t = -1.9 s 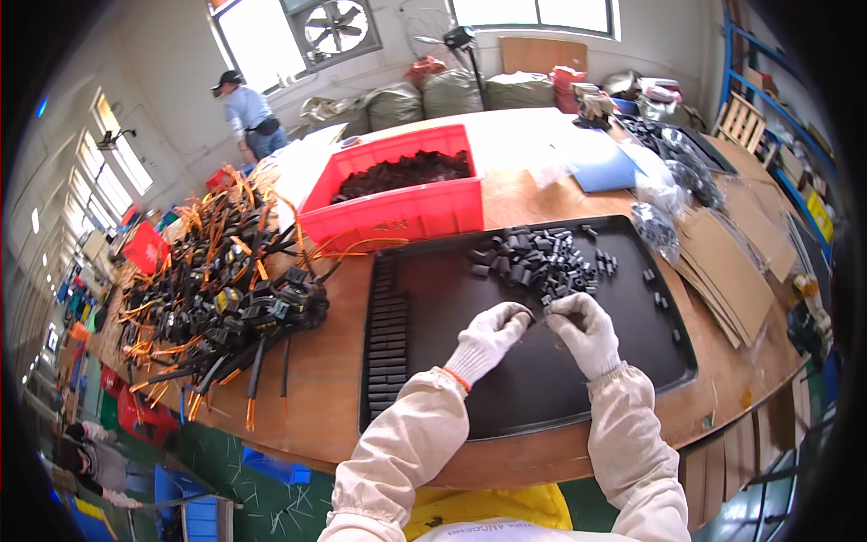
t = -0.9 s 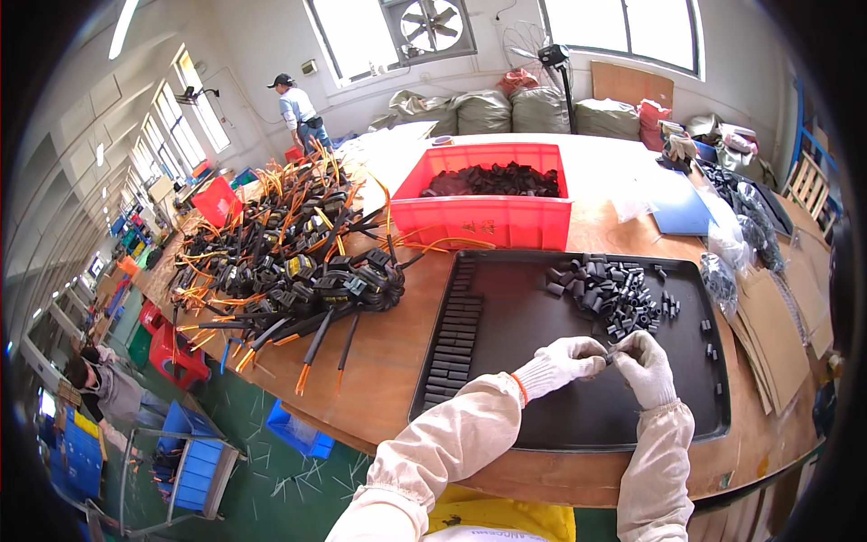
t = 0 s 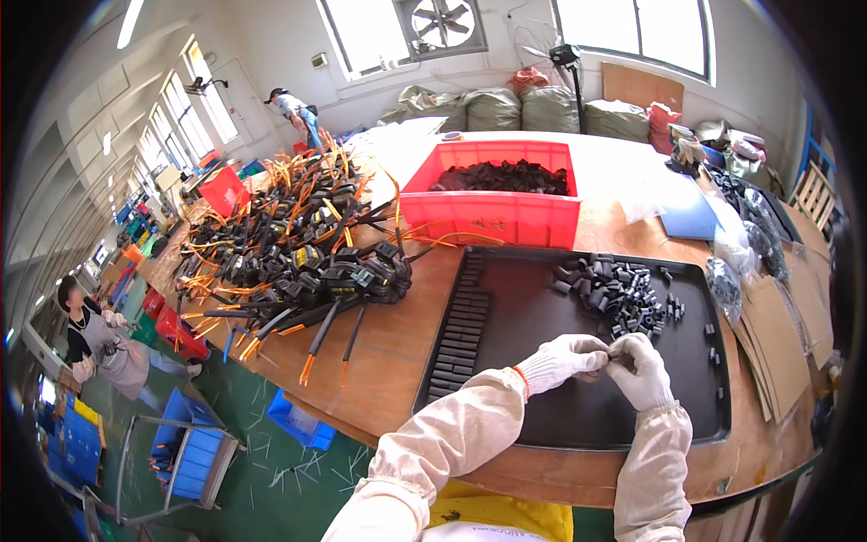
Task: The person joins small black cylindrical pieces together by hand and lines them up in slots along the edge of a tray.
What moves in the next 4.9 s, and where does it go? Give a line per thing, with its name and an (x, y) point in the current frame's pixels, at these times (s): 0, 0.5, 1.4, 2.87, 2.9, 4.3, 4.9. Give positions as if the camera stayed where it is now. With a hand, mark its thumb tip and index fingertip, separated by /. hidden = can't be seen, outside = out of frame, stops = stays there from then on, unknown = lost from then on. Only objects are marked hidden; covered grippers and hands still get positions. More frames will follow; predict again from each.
small black cylindrical piece: (608, 356) (547, 299) hidden hidden hidden hidden hidden
left hand: (604, 356)/(609, 356) (542, 304)/(545, 296) (526, 306)/(538, 278) (596, 351)/(592, 334) (597, 351)/(592, 335) (613, 351)/(616, 344) (603, 350)/(608, 343)
right hand: (614, 365)/(615, 353) (607, 355)/(612, 341) (642, 331)/(645, 325) (644, 349)/(649, 337) (641, 348)/(645, 335) (630, 344)/(632, 330) (630, 347)/(633, 329)

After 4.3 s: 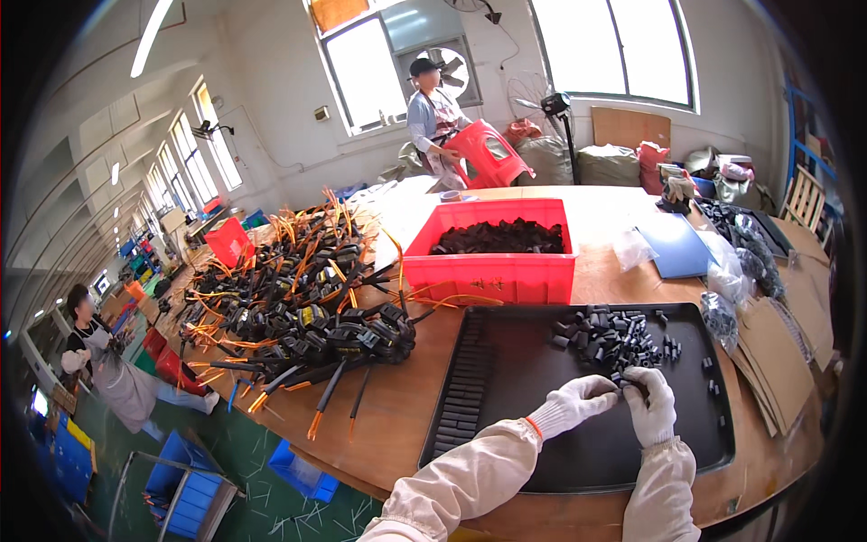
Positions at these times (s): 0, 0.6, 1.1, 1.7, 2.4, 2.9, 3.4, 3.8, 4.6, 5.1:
small black cylindrical piece: (620, 388) (610, 391) (616, 392) (601, 378) hidden hidden hidden hidden hidden hidden
small black cylindrical piece: hidden hidden hidden hidden hidden hidden (552, 385) (547, 388) (589, 403) (595, 406)
left hand: (614, 397)/(616, 391) (604, 397)/(608, 390) (610, 398)/(614, 389) (593, 381)/(597, 373) (477, 327)/(468, 311) (522, 342)/(538, 321) (546, 380)/(552, 367) (547, 398)/(550, 379) (583, 400)/(586, 398) (589, 412)/(593, 407)
right hand: (629, 389)/(631, 376) (629, 391)/(631, 375) (624, 394)/(626, 384) (609, 402)/(612, 378) (612, 391)/(631, 354) (624, 386)/(638, 355) (626, 394)/(618, 379) (626, 402)/(622, 391) (598, 411)/(594, 401) (604, 414)/(599, 403)

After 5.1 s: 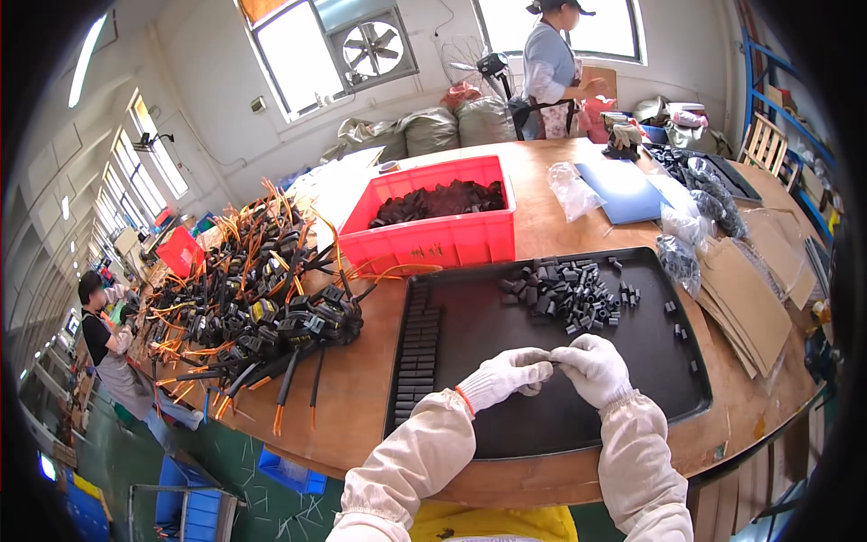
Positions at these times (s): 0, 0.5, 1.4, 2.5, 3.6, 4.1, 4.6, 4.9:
small black cylindrical piece: (553, 362) (543, 350) (553, 364) (548, 354) (536, 336) hidden hidden hidden
left hand: (547, 368)/(552, 362) (538, 356)/(539, 355) (546, 370)/(550, 360) (539, 358)/(545, 353) (532, 340)/(534, 335) (427, 295)/(429, 290) (420, 303)/(438, 303) (448, 302)/(465, 290)
right hand: (564, 369)/(556, 358) (564, 359)/(553, 349) (561, 353)/(562, 345) (566, 358)/(564, 340) (559, 362)/(560, 337) (554, 361)/(555, 337) stops

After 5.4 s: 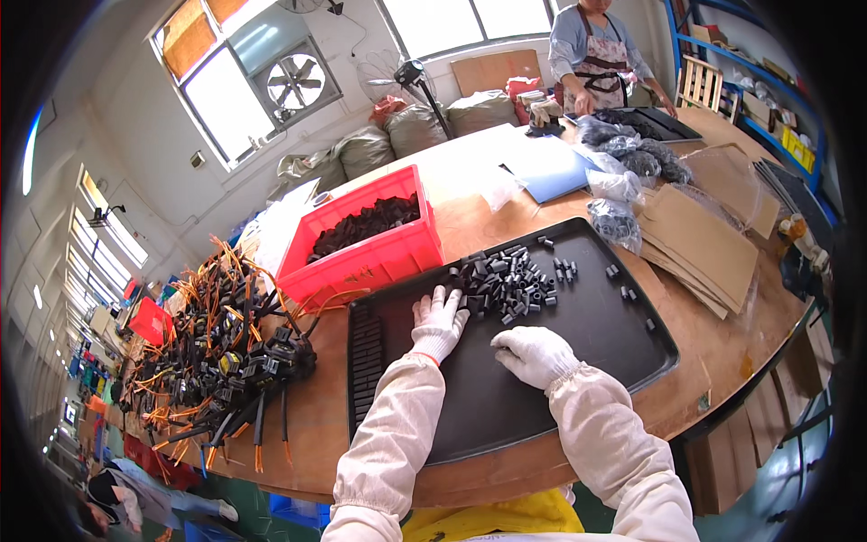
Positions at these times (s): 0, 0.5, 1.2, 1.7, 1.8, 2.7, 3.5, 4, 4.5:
small black cylindrical piece: hidden (469, 339) (476, 341) (494, 341) (498, 345) (432, 309) hidden hidden hidden
left hand: (469, 316)/(457, 291) (460, 346)/(465, 317) (471, 346)/(464, 336) (485, 341)/(490, 336) (490, 346)/(497, 342) (429, 315)/(427, 304) (373, 318)/(380, 309) (436, 435)/(428, 399) (361, 428)/(344, 412)
right hand: (500, 358)/(498, 346) (557, 313)/(548, 288) (558, 326)/(555, 315) (513, 332)/(512, 325) (511, 335)/(509, 328) (513, 339)/(508, 324) (505, 346)/(501, 334) (510, 342)/(507, 335) (536, 325)/(532, 317)

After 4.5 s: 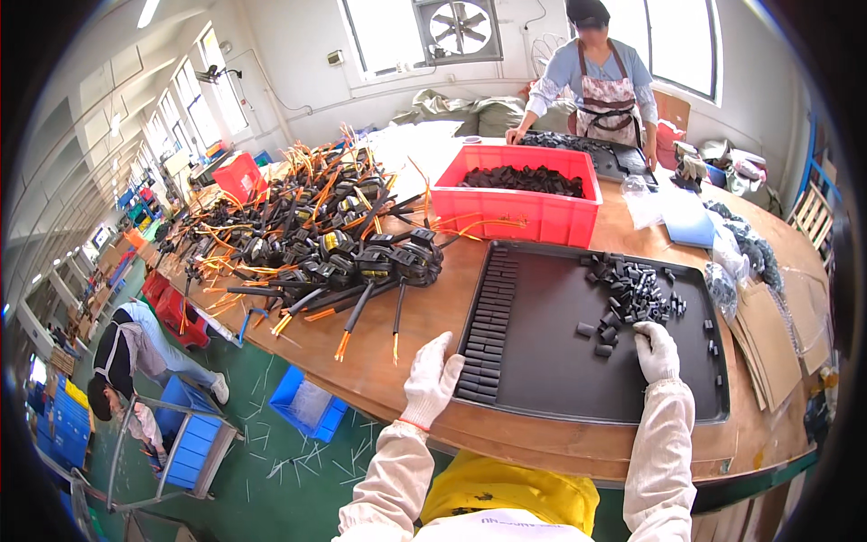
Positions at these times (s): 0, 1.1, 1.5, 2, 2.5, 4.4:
left hand: (459, 357)/(446, 336) (467, 359)/(458, 341) (448, 360)/(446, 337) (449, 373)/(446, 346) (447, 367)/(444, 347) (593, 325)/(594, 318)
right hand: (639, 337)/(639, 328) (648, 337)/(647, 329) (640, 337)/(641, 328) (630, 353)/(631, 342) (596, 442)/(604, 428) (613, 334)/(612, 318)

